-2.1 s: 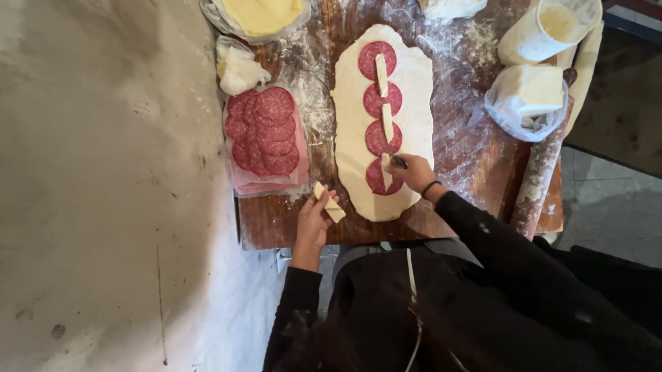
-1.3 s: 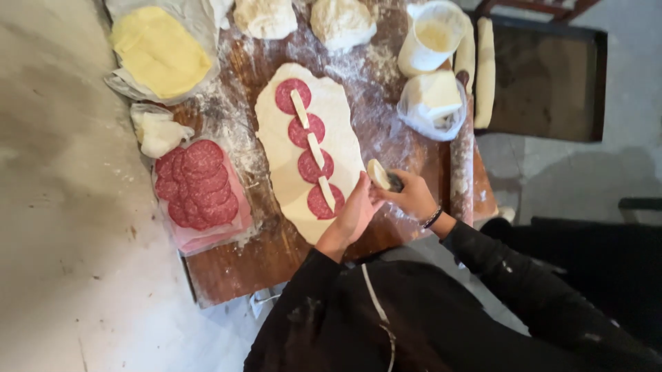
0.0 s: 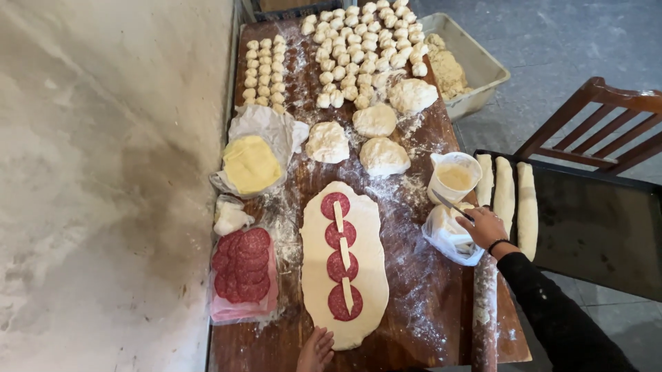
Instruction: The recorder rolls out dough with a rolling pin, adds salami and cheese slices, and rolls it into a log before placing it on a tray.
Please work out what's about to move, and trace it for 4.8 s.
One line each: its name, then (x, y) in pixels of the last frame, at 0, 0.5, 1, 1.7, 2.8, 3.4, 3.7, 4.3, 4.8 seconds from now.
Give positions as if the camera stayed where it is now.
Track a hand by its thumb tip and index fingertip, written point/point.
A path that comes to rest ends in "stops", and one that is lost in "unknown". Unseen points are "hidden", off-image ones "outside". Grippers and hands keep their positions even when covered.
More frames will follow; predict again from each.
dark-handled knife: (455, 208) (476, 193) stops
thin yellow cheese slice: hidden hidden hidden (249, 158) (331, 207) (332, 216) stops
thin yellow cheese slice: hidden hidden hidden hidden hidden (254, 173) (251, 171) (281, 226) (357, 304)
left hand: (317, 324)/(327, 326) (318, 317)/(327, 316) (303, 257)/(310, 260) (299, 244)/(305, 245) (301, 255)/(308, 257) (296, 250)/(303, 254) (298, 247)/(305, 250) (278, 235)/(280, 231) (347, 310)/(352, 309)
right hand: (457, 218)/(465, 212) (412, 228)/(411, 220) (321, 207)/(324, 200) (256, 162)/(263, 158) (322, 190)/(329, 182) (246, 167)/(258, 162) (244, 165)/(250, 162) (285, 221)/(281, 215) (359, 290)/(359, 289)

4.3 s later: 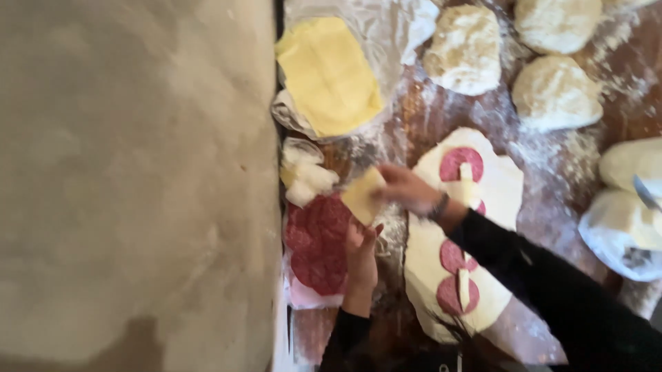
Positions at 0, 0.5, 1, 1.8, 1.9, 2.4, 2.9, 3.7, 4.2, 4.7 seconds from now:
long sheet of dough: (462, 238) (462, 238) (462, 238) (453, 234) (448, 232) (454, 227) (453, 227) (460, 215) (467, 213) (468, 213)
thin yellow cheese slice: (363, 194) (442, 312) (433, 279) (449, 261) (449, 261) hidden hidden hidden hidden hidden
left hand: (370, 225)/(367, 209) (431, 318)/(433, 313) (435, 287)/(417, 285) (415, 281)/(386, 272) (414, 278)/(395, 274) (451, 299)/(445, 287) (437, 272)/(417, 269) (462, 291)/(458, 269) (465, 272)/(447, 258) (469, 265)/(448, 243)
right hand: (375, 194)/(366, 178) (455, 307)/(450, 297) (439, 266)/(446, 251) (416, 163)/(404, 137) (414, 168)/(400, 141) (441, 146)/(435, 154) (438, 178)/(422, 168) (477, 146)/(460, 152) (470, 176)/(448, 152) (460, 165)/(448, 159)

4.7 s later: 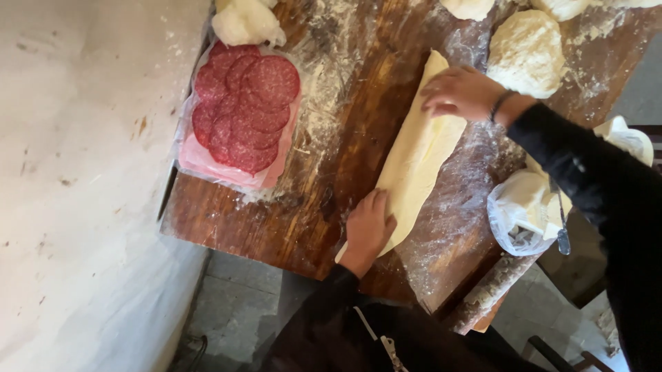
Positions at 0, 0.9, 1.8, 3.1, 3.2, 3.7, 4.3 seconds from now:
long sheet of dough: (417, 160) (400, 164) (419, 168) (429, 189) (426, 190) (428, 203) (432, 213)
left hand: (394, 217)/(384, 188) (367, 205)/(347, 196) (395, 245)/(393, 231) (410, 234)/(400, 214) (418, 192)/(410, 178) (471, 121)/(457, 128) (403, 194)/(399, 181)
right hand: (430, 113)/(421, 105) (403, 132)/(386, 106) (447, 131)/(429, 122) (478, 124)/(467, 129) (476, 119)/(471, 120) (486, 130)/(490, 127) (427, 180)/(455, 158)

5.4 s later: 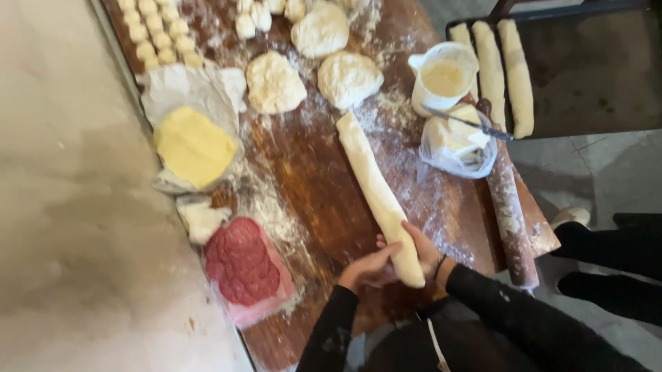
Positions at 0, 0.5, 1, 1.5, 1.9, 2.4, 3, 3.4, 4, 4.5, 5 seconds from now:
long sheet of dough: (380, 196) (375, 220) (457, 281) outside (651, 250) (597, 141) (563, 115) (555, 112) (562, 100) (573, 40) (573, 40)
left hand: (397, 244)/(400, 263) (366, 152)/(348, 152) (385, 187)/(392, 188) (611, 203)/(608, 206) (612, 137)/(599, 144) (544, 103)/(536, 107) (529, 92)/(524, 96) (535, 92)/(509, 90) (572, 167)/(569, 183) (566, 179)/(566, 191) (592, 209)/(603, 217)
right hand: (401, 222)/(378, 237) (396, 247)/(384, 255) (560, 315)/(527, 324) outside outside (627, 146)/(609, 159) (581, 158)/(566, 163) (563, 167)/(561, 168) (573, 178)/(569, 179) (592, 194)/(591, 194) outside

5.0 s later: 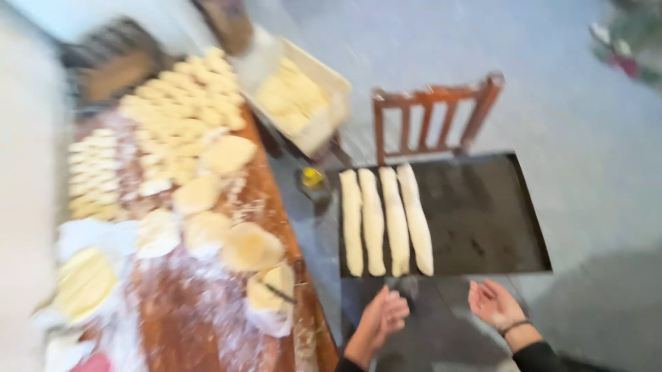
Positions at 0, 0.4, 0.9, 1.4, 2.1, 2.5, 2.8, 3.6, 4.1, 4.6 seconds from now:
left hand: (383, 289)/(398, 295) (321, 309)/(362, 308) (190, 325)/(219, 306) (238, 302)/(260, 304) (186, 306)/(207, 303) (189, 329)/(210, 319) (200, 367)/(218, 356) (189, 322)/(208, 317) (182, 307)/(201, 303) (178, 317)/(195, 310)
right hand: (485, 281)/(478, 283) (426, 252)/(409, 258) (244, 150)/(260, 143) (238, 145)/(267, 134) (246, 115)/(273, 124) (145, 165)/(174, 170) (145, 234)/(165, 200) (263, 83)/(278, 102) (275, 95)/(281, 112) (188, 171)/(178, 154)

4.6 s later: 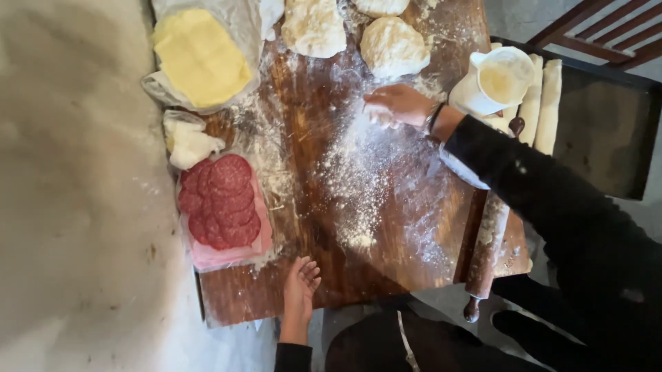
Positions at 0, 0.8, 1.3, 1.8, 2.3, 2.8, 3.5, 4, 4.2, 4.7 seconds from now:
round lump of dough: (394, 48) (394, 48) (386, 51) (372, 73) (354, 157) (356, 165) (359, 159) (344, 172) (357, 193) (361, 197)
wooden rolling pin: (491, 227) (491, 227) (491, 227) (491, 227) (491, 227) (491, 227) (491, 227) (491, 227) (491, 227) (524, 241)
left hand: (297, 261)/(307, 258) (290, 274)/(300, 272) (295, 233)/(302, 232) (327, 168)/(334, 171) (361, 173)/(339, 154) (366, 170)/(343, 148) (338, 172)/(335, 159) (331, 219)/(340, 207) (343, 249)/(326, 223) (349, 208)/(330, 206)
right hand: (378, 107)/(364, 88) (368, 232)/(349, 216) (405, 47)/(434, 45) (382, 78)/(405, 65) (368, 172)/(387, 145) (354, 193)/(352, 160) (386, 169)/(382, 154) (373, 195)/(363, 188) (430, 230)/(434, 209) (495, 272)/(525, 270)

